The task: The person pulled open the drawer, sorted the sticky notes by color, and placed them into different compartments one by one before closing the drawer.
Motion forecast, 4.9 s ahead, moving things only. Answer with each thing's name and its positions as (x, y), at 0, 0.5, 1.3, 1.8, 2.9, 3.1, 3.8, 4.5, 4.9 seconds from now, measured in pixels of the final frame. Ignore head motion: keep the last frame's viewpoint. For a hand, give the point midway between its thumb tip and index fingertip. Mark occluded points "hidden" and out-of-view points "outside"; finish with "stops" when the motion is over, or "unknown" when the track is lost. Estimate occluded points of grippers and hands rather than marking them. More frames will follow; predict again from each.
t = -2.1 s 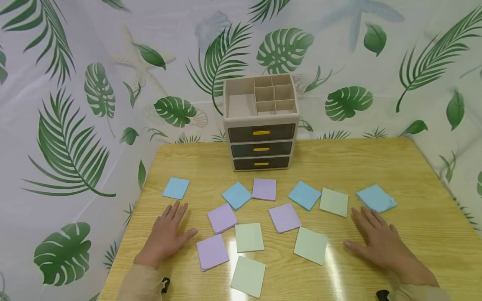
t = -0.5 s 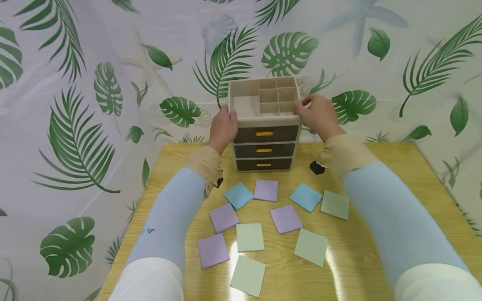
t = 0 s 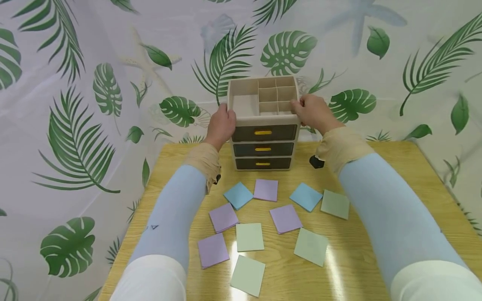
translucent gray drawer with yellow handle: (264, 133) (264, 133) (264, 133) (263, 133) (264, 133) (265, 133) (264, 141) (264, 149) (265, 153)
left hand: (239, 113) (235, 111) (267, 136) (268, 134) (267, 136) (267, 136) (267, 145) (266, 157) (268, 163)

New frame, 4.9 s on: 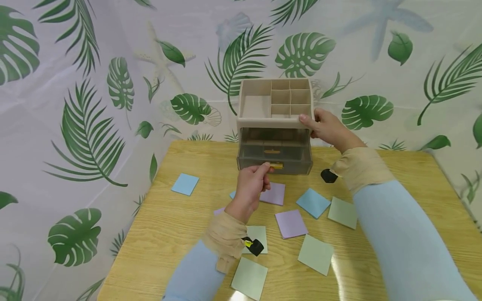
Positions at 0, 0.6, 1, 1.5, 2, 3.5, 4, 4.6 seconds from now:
left hand: (277, 166) (279, 170) (279, 170) (279, 171) (269, 179) (195, 183) (198, 184) (196, 181)

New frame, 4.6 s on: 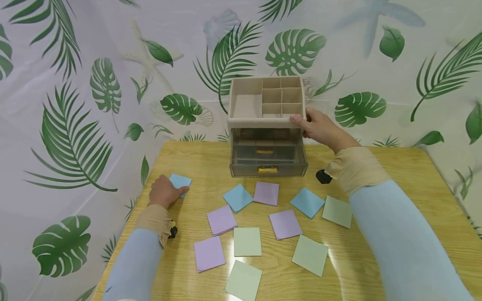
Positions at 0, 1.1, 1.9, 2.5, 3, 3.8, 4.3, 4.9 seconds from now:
blue sticky note pad: (179, 184) (178, 177) (185, 161) (192, 150) (218, 138) (256, 135) (275, 141) (284, 153)
left hand: (189, 182) (187, 169) (194, 156) (198, 143) (220, 130) (258, 123) (279, 129) (288, 144)
right hand: (296, 120) (299, 122) (312, 142) (309, 166) (305, 171) stops

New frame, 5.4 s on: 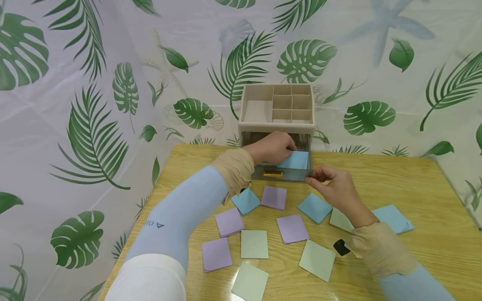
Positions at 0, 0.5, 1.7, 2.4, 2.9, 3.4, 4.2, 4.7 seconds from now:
left hand: (297, 152) (296, 154) (296, 156) (262, 130) (224, 139) (237, 169) (249, 195) (250, 198)

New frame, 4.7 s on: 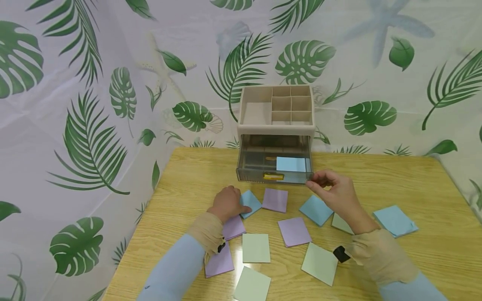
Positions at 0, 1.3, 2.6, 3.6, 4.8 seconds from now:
blue sticky note pad: (248, 204) (245, 200) (223, 173) (226, 145) (282, 155)
left hand: (251, 201) (246, 189) (224, 164) (229, 139) (281, 143)

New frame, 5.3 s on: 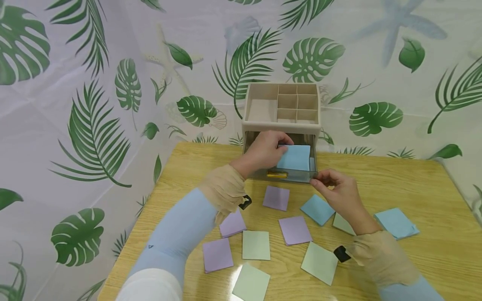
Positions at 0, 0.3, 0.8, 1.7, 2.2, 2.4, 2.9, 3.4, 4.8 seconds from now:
left hand: (294, 146) (297, 149) (297, 151) (297, 151) (295, 151) (295, 152) (294, 153) (293, 146) (253, 171)
right hand: (315, 179) (315, 178) (315, 178) (315, 178) (315, 178) (314, 178) (315, 178) (317, 179) (322, 191)

